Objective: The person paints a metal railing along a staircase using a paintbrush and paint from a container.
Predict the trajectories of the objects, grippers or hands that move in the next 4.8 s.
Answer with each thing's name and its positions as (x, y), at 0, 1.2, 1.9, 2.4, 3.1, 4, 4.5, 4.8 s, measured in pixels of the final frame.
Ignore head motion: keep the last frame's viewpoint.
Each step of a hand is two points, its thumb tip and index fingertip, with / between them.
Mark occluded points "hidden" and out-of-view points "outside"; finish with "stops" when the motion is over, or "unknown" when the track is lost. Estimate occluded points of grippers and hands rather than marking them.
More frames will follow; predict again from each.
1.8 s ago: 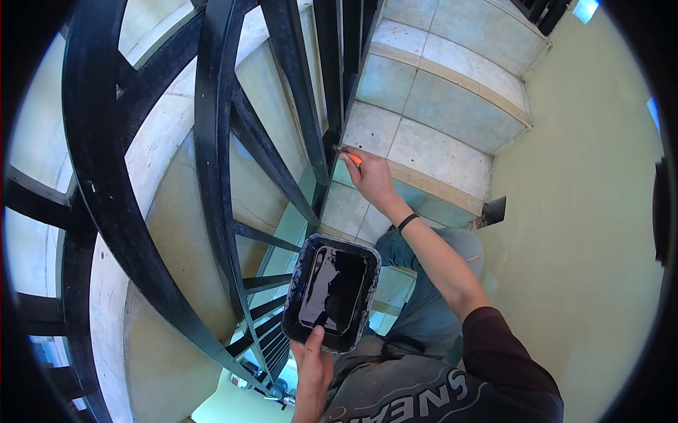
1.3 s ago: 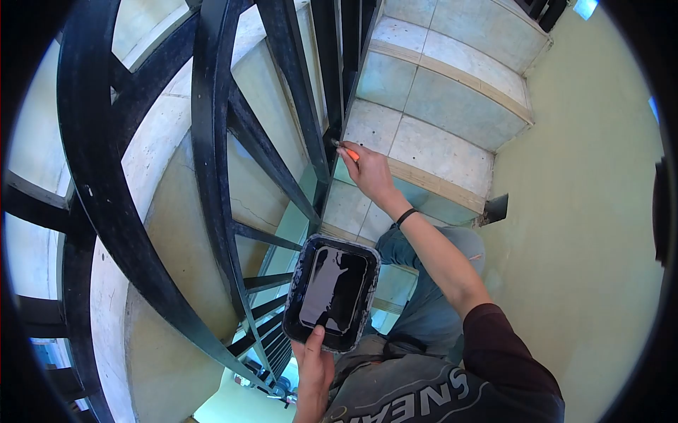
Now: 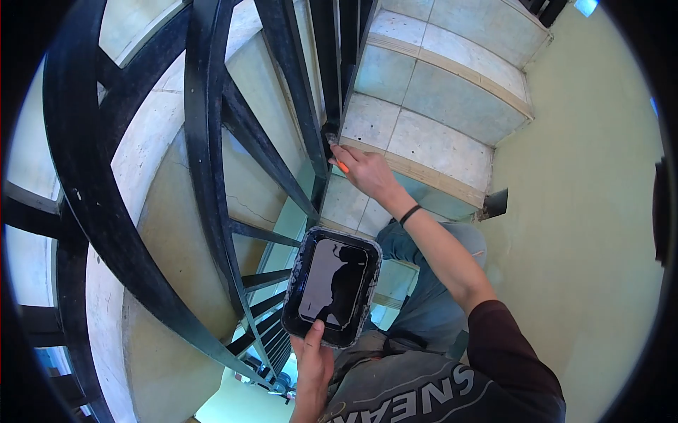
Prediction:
paintbrush with orange-tipped handle: (336, 154) (340, 148) (355, 165) (349, 154) (345, 137) (357, 140) (345, 148) (353, 156)
black rectangular paint container: hidden (338, 294) (343, 283) (352, 265) (355, 247) (361, 235) (358, 239) (356, 248)
right hand: (336, 162)/(336, 148) (338, 159)/(342, 145) (354, 174)/(354, 161) (348, 157)/(350, 156) (342, 135)/(346, 140) (354, 140)/(355, 143) (344, 153)/(346, 150) (352, 162)/(353, 155)

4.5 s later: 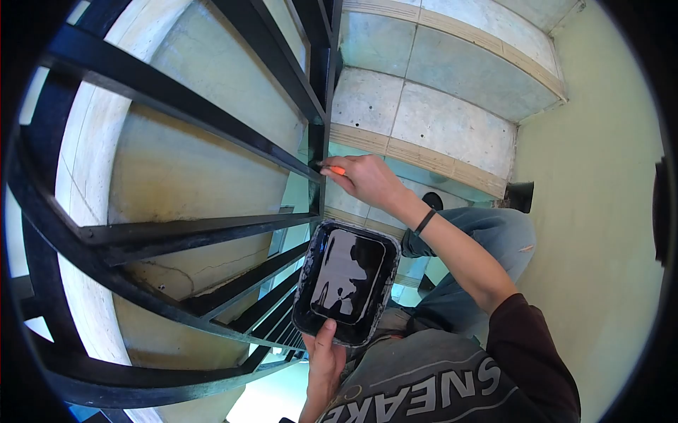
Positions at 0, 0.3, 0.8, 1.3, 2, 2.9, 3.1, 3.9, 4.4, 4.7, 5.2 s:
paintbrush with orange-tipped handle: (327, 167) (338, 175) (337, 174) (322, 184) (345, 184) (364, 185) (353, 202) (370, 172) (374, 159) (363, 197) (361, 201)
black rectangular paint container: (346, 283) (343, 294) (337, 305) (331, 315) (323, 321) (335, 332) (338, 333) (337, 337) (337, 339) (337, 339) (328, 347)
left hand: (332, 322)/(312, 291) (329, 332)/(308, 301) (326, 344)/(304, 313) (318, 353)/(299, 321) (310, 359)/(293, 329) (326, 369)/(306, 339) (329, 369)/(309, 339) unknown
right hand: (325, 176)/(330, 167) (337, 185)/(339, 173) (335, 180)/(334, 169) (319, 191)/(322, 178) (343, 190)/(343, 180) (369, 182)/(366, 180) (358, 201)/(354, 198) (387, 166)/(368, 168) (392, 161)/(373, 164) (376, 188)/(364, 195) (377, 194)/(366, 199)

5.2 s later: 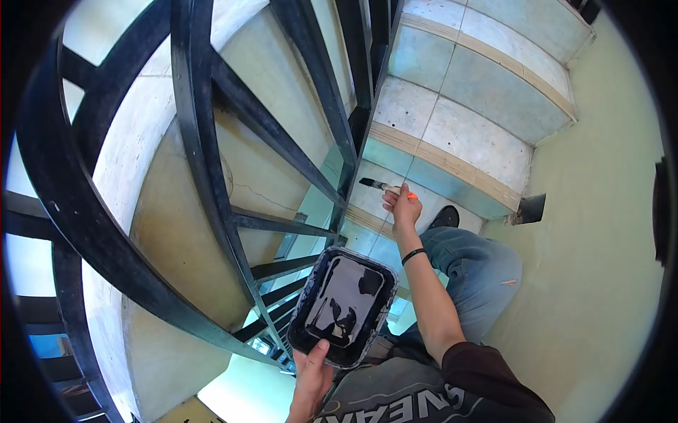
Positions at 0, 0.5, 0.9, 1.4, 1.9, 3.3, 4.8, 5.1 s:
paintbrush with orange-tipped handle: (389, 189) (385, 189) (399, 157) (391, 163) (437, 168) (574, 174) (415, 161) (413, 191)
black rectangular paint container: (342, 308) (340, 311) (344, 312) (349, 323) (345, 338) (347, 348) (349, 266) (356, 260)
left hand: (326, 343)/(308, 311) (324, 346)/(304, 317) (329, 346)/(311, 319) (333, 356)/(322, 326) (331, 367)/(322, 337) (335, 376)/(325, 343) (343, 291)/(333, 272) (350, 281)/(341, 264)
right hand: (404, 183)/(394, 189) (399, 183)/(390, 188) (417, 158)/(404, 156) (409, 160)/(399, 163) (460, 173)/(448, 171) (614, 243)/(585, 201) (437, 167)/(414, 163) (434, 194)/(414, 192)

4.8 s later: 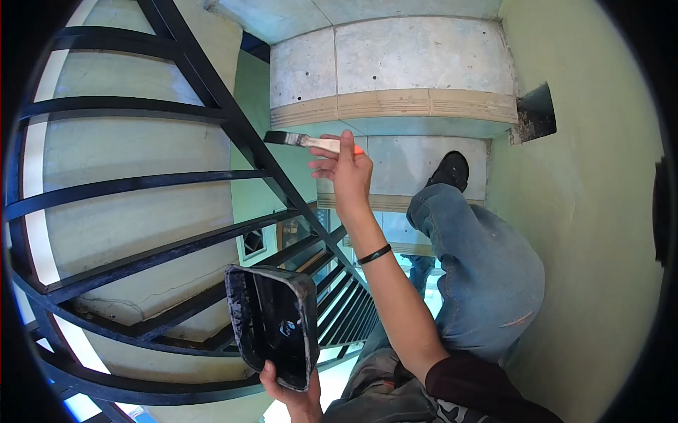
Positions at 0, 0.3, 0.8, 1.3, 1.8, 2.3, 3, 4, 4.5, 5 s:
paintbrush with orange-tipped handle: (315, 143) (349, 171) (346, 143) (375, 171) outside outside outside (240, 237) (229, 132) (239, 108)
black rectangular paint container: (273, 325) (274, 319) (277, 309) (271, 314) (266, 367) (247, 397) (244, 390) (306, 245) (299, 210) (291, 195)
left hand: (260, 363)/(265, 332) (258, 356)/(265, 324) (256, 348)/(263, 315) (255, 358)/(252, 318) (270, 394)/(259, 358) (256, 418)/(247, 382) (252, 415)/(246, 378) (302, 287)/(293, 262) (295, 247)/(288, 226) (288, 229)/(283, 214)
right hand: (347, 133)/(319, 143) (379, 159)/(354, 169) (376, 132)/(353, 142) (565, 205)/(440, 156) outside outside outside (233, 239)/(241, 231) (227, 109)/(239, 124) (234, 85)/(247, 102)

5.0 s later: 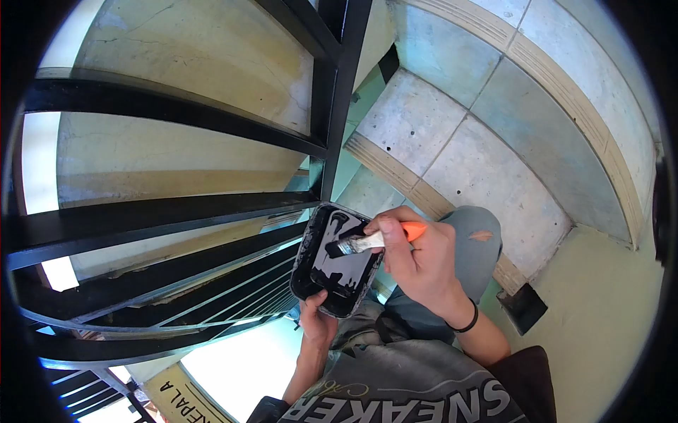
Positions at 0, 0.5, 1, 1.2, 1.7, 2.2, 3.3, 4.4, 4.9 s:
paintbrush with orange-tipped handle: (371, 241) (331, 173) (347, 170) (322, 169) (314, 183) (315, 182) (308, 176) (334, 178) (336, 185)
black rectangular paint container: (337, 260) (323, 274) (311, 286) (304, 287) stops
right hand: (384, 219)/(377, 228) (348, 152)/(334, 163) (360, 145)/(347, 170) (357, 137)/(331, 167) (355, 149)/(320, 177) (357, 151)/(320, 178) (330, 146)/(314, 169) (353, 154)/(338, 177) (336, 174)/(339, 182)

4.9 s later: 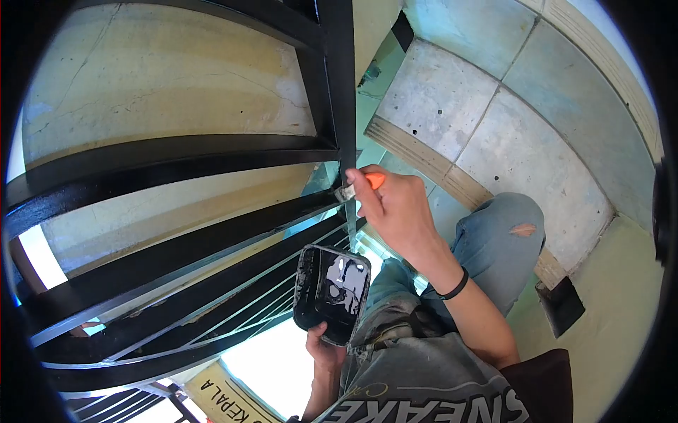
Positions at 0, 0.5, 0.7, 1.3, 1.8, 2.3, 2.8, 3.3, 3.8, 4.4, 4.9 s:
paintbrush with orange-tipped handle: (353, 190) (351, 178) (345, 186) (352, 199) (363, 183) (347, 190) (361, 199) (359, 194) (367, 202) (350, 188) (348, 186)
right hand: (350, 179)/(357, 185) (361, 162)/(352, 172) (362, 163)/(348, 181) (389, 167)/(358, 186) (389, 160)/(368, 175) (341, 191)/(351, 192) (353, 192)/(364, 196) (375, 177)/(363, 188) (381, 188)/(371, 196) (351, 183)/(351, 184) (360, 174)/(349, 181)

